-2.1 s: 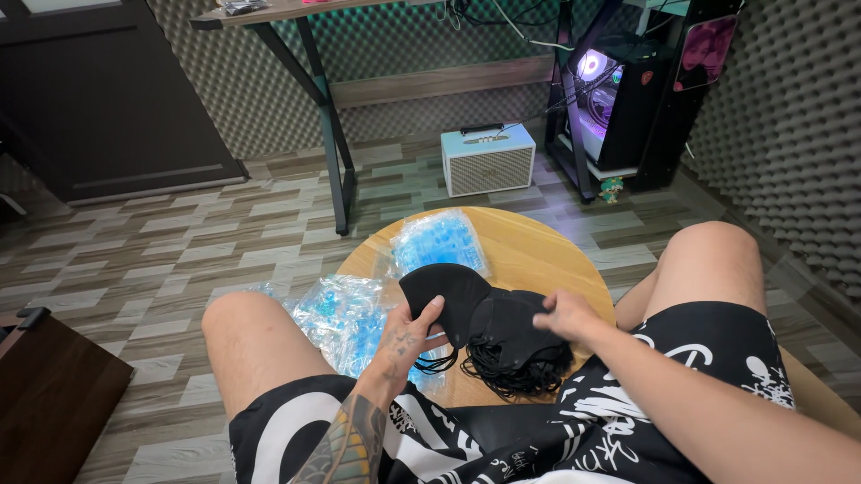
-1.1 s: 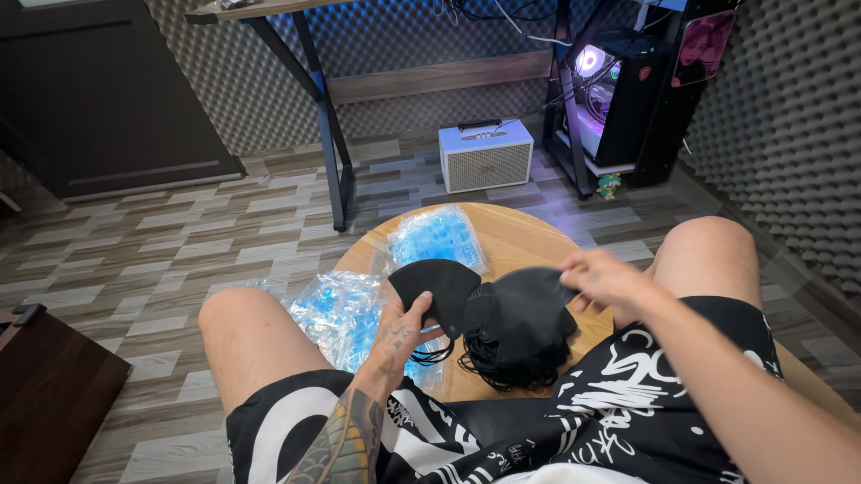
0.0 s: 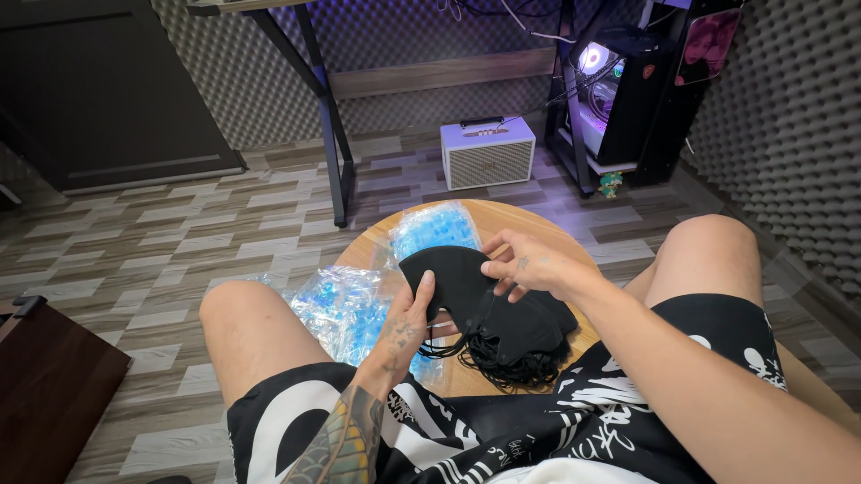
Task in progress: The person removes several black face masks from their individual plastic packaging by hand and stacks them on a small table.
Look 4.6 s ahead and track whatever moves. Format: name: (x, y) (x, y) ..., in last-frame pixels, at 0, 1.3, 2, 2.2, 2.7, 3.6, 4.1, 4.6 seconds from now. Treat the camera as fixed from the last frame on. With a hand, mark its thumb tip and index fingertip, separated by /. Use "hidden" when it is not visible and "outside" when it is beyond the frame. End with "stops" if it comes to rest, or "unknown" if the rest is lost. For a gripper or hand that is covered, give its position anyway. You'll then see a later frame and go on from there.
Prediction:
stack of black face masks: (447, 282) (443, 279) (443, 281) (438, 284) (421, 273) (443, 280) (434, 281) (429, 280)
black face mask: hidden (516, 317) (523, 297) (531, 253) (471, 279) hidden hidden hidden
black face mask: hidden hidden hidden hidden hidden (515, 317) (513, 316) (506, 303)
left hand: (439, 266)/(458, 276) (444, 280)/(446, 283) (443, 279)/(442, 279) (437, 279)/(437, 279) (429, 274)/(438, 279) (450, 278)/(451, 286) (439, 282)/(441, 290) (431, 283)/(432, 294)
right hand: (487, 270)/(487, 254) (539, 338)/(557, 316) (549, 299)/(557, 295) (561, 255)/(566, 247) (502, 261)/(499, 257) (506, 271)/(512, 268) (538, 331)/(555, 311) (541, 295)/(544, 290)

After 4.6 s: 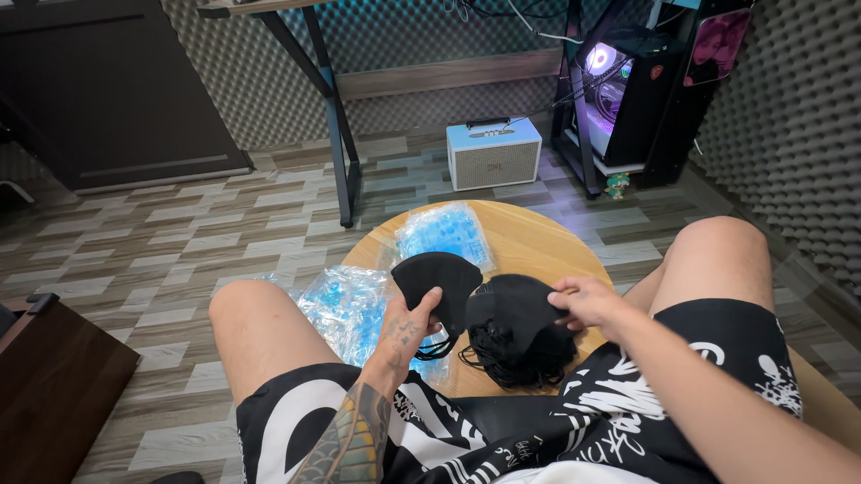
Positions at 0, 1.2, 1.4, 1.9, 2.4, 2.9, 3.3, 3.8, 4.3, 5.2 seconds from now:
stack of black face masks: (437, 284) (460, 288) (460, 291) (459, 293) (459, 299) (458, 299) (448, 296) (438, 285) (464, 293) (459, 295)
black face mask: (514, 307) (462, 286) (462, 290) hidden hidden hidden hidden hidden hidden hidden
black face mask: hidden hidden hidden (525, 320) (527, 320) (526, 321) (535, 297) (487, 286) (467, 292) hidden
left hand: (440, 287)/(440, 297) (468, 283)/(472, 283) (482, 291)/(477, 291) (472, 291)/(468, 295) (470, 297)/(466, 300) (468, 299)/(462, 302) (458, 289)/(446, 294) (464, 286)/(462, 293) (470, 286)/(462, 281) (475, 295)/(465, 299)
right hand: (549, 299)/(552, 295) (490, 278)/(494, 260) (489, 279)/(487, 267) (541, 325)/(552, 315) (543, 341)/(557, 330) (547, 337)/(559, 325) (559, 279)/(560, 275) (517, 260)/(511, 254) (502, 284)/(506, 260) (534, 315)/(548, 307)

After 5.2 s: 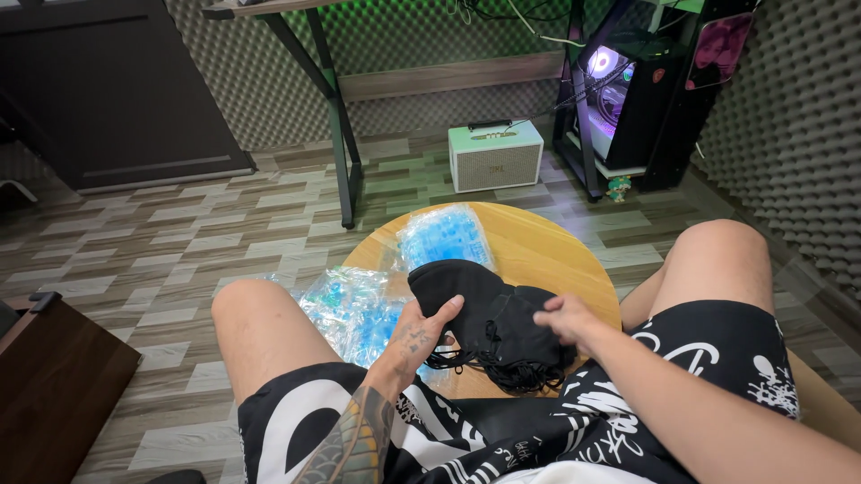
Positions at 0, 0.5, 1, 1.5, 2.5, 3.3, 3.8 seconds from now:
black face mask: hidden (523, 324) (526, 322) (537, 306) (456, 288) hidden hidden
left hand: (471, 293)/(462, 298) (459, 286)/(447, 290) (459, 288)/(448, 290) (460, 285)/(441, 286) (469, 276)/(457, 281) (459, 292)/(451, 289) (462, 294)/(453, 290)
right hand: (531, 315)/(545, 307) (533, 344)/(551, 325) (536, 344)/(550, 330) (549, 293)/(554, 286) (480, 269)/(494, 253) (530, 322)/(545, 312) (529, 350)/(549, 323)

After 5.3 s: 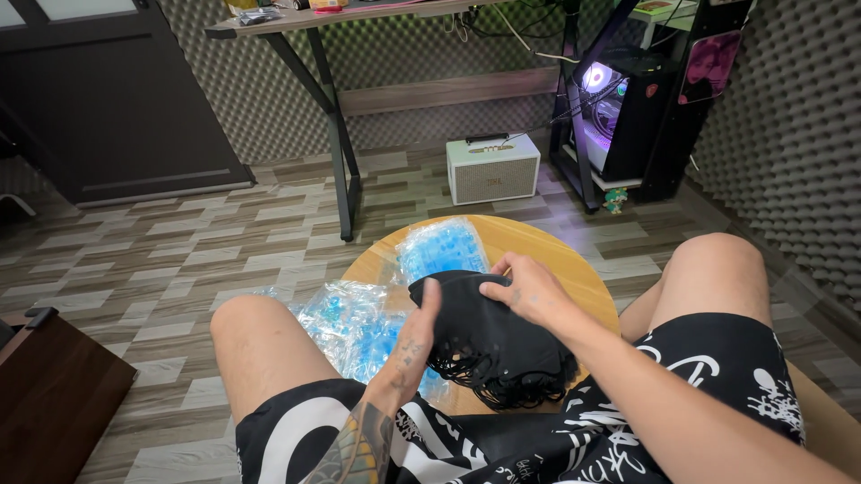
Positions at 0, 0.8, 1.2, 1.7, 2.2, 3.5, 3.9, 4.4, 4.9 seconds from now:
stack of black face masks: (453, 302) (442, 295) (443, 297) (438, 295) (440, 297) (479, 275) (488, 266) (486, 255) (487, 262)
black face mask: hidden (519, 335) (521, 333) (539, 312) (467, 293) hidden hidden hidden hidden
left hand: (452, 272)/(437, 302) (444, 302)/(431, 294) (444, 302)/(430, 293) (444, 299)/(430, 295) (442, 273)/(442, 285) (488, 249)/(451, 193) (465, 212)/(469, 201) (502, 243)/(476, 232) (504, 246)/(479, 249)
right hand: (485, 290)/(496, 280) (520, 314)/(537, 304) (540, 354)/(553, 340) (560, 287)/(557, 287) (495, 270)/(494, 270) (493, 261)/(478, 271) (490, 255)/(474, 268) (487, 253)/(488, 253) (494, 238)/(505, 243)

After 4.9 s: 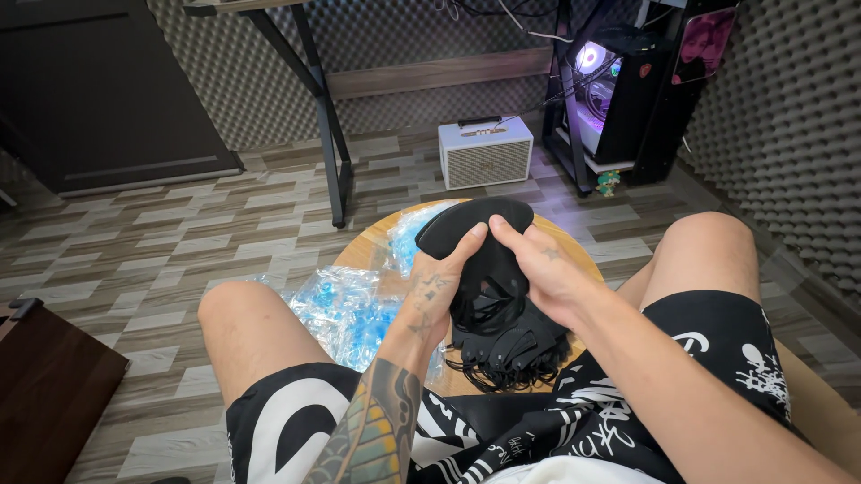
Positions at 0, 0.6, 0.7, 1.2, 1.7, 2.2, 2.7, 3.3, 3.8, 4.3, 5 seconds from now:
stack of black face masks: (479, 242) (519, 260) (519, 260) (511, 257) (538, 255) (544, 266) (507, 295) (513, 237) (516, 225) (484, 249) (518, 236)
clear printed plastic bag: hidden hidden hidden hidden (370, 324) (370, 316) (413, 208) (444, 178) (452, 171) (461, 165) (460, 199)
left hand: (496, 224)/(472, 229) (491, 254)/(455, 245) (488, 245)/(454, 219) (461, 210)/(459, 193) (393, 343)/(337, 329) (387, 302)/(382, 304) (413, 210)/(397, 210) (441, 203)/(425, 180) (438, 192)/(402, 177) (468, 176)/(448, 168) (456, 193)/(410, 137)
right hand: (485, 216)/(497, 223) (533, 241)/(534, 233) (531, 241)/(524, 244) (523, 236)/(522, 248) (557, 235)/(559, 246) (559, 246)/(557, 253) (508, 274)/(495, 253) (528, 218)/(516, 199) (513, 203)/(509, 181) (479, 247)/(463, 230) (506, 222)/(499, 201)

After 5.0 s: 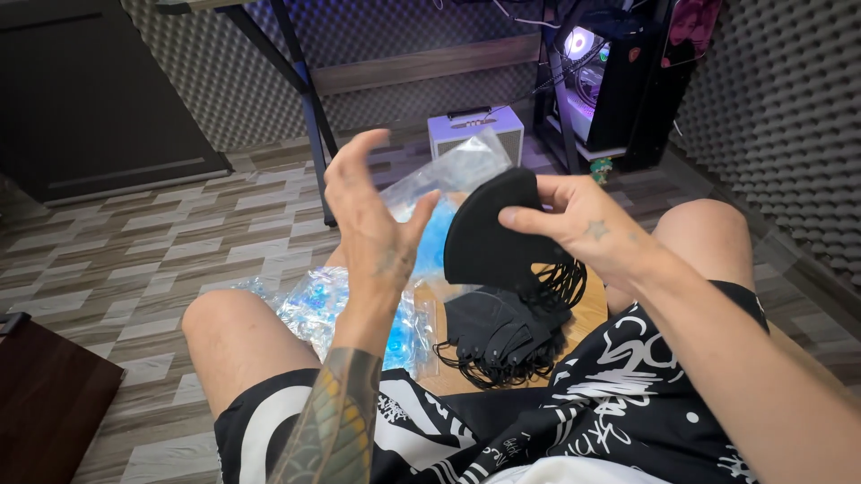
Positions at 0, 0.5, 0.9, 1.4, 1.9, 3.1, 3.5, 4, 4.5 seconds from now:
stack of black face masks: (504, 238) (495, 267) (501, 288) (523, 285) (521, 247) (534, 214) (546, 180) (543, 167) (543, 171)
clear printed plastic bag: (444, 202) (457, 230) (451, 268) (459, 270) (467, 273) (477, 265) (488, 272) (480, 276) (472, 287)
left hand: (440, 196)/(388, 141) (481, 206)/(479, 199) (431, 209)/(429, 215) (452, 221)/(441, 220) (455, 167)/(454, 191) (454, 197)/(455, 201) (478, 204)/(466, 199) (475, 199)/(473, 210) (491, 205)/(468, 217)
right hand: (492, 225)/(484, 203) (486, 249)/(473, 234) (488, 271)/(475, 260) (508, 274)/(493, 264) (517, 226)/(508, 217) (532, 188)/(512, 195) (544, 149)/(540, 145) (536, 142)/(526, 134) (531, 144)/(520, 133)

